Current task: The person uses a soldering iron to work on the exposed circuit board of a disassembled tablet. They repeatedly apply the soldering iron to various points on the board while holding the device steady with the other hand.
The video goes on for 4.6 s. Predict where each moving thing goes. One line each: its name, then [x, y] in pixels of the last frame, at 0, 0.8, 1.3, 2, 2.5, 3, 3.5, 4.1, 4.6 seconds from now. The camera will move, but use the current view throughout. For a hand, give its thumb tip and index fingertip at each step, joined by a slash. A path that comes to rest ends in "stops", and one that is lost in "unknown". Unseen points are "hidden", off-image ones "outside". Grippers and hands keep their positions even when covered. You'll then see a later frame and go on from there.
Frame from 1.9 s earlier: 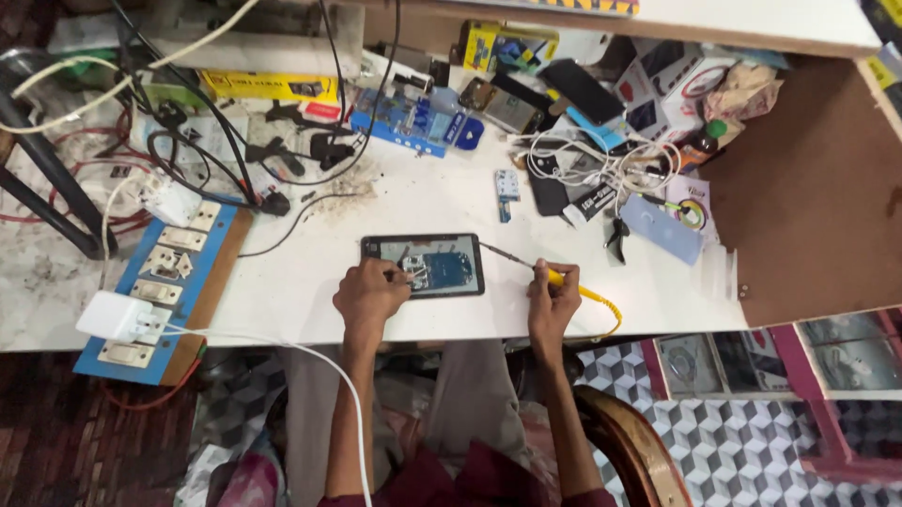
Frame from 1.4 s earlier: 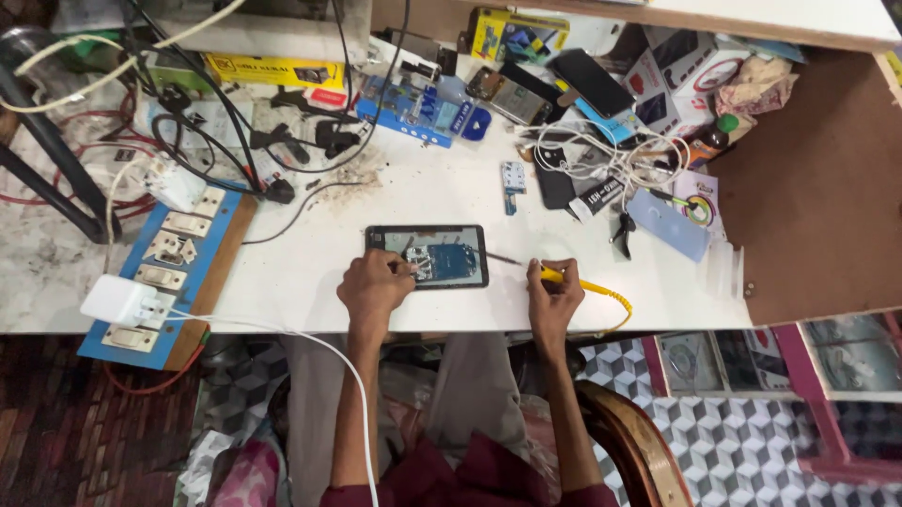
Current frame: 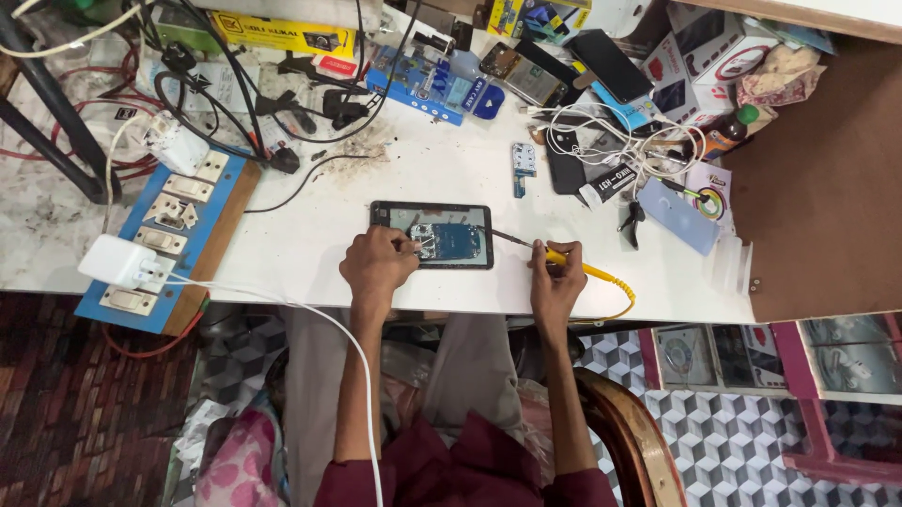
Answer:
left hand: [409, 251]/[411, 251] [410, 248]/[413, 243] [417, 250]/[413, 250] [420, 251]/[415, 253] [424, 250]/[411, 254] [424, 256]/[417, 256] [423, 248]/[411, 259] stops

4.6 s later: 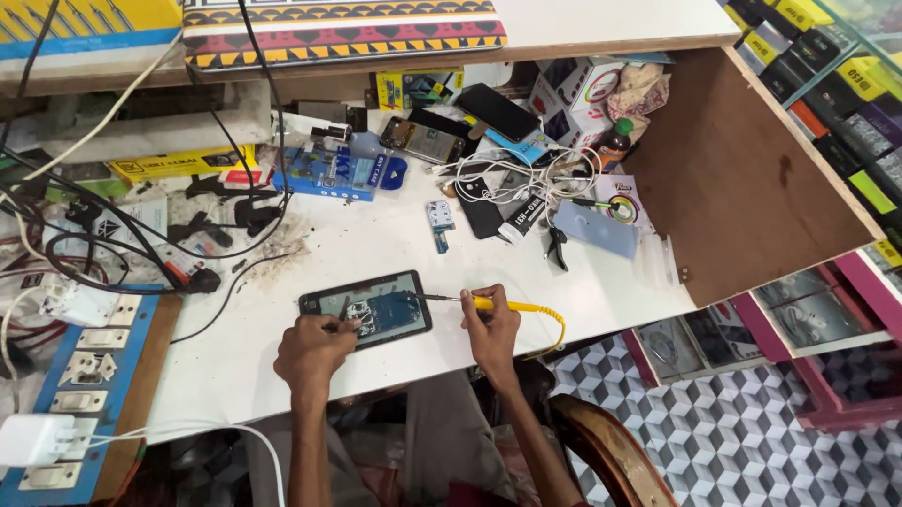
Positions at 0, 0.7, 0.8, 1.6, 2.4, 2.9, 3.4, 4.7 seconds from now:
right hand: [465, 294]/[473, 302] [473, 293]/[476, 300] [473, 295]/[478, 300] [481, 296]/[488, 290] [471, 294]/[476, 295] stops

